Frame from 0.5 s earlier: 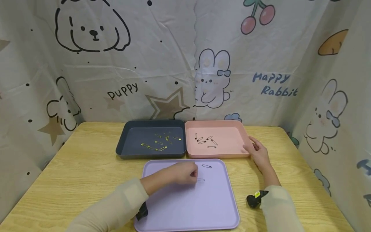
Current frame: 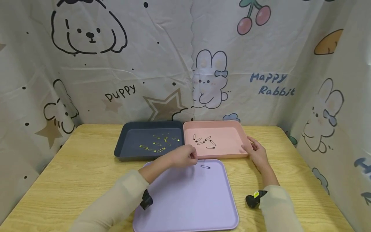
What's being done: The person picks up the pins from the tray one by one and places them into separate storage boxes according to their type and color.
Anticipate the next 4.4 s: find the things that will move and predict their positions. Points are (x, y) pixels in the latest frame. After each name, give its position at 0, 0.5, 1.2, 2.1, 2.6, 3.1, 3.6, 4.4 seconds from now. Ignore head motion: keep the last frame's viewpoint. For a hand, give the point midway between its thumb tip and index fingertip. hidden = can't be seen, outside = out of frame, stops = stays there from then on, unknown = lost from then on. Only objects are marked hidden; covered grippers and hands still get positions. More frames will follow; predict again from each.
black safety pin: (201, 160) (214, 143) (226, 138) (223, 149) stops
left hand: (195, 160) (207, 146) (219, 140) (218, 139) (214, 144) (208, 154) (202, 166) (203, 167)

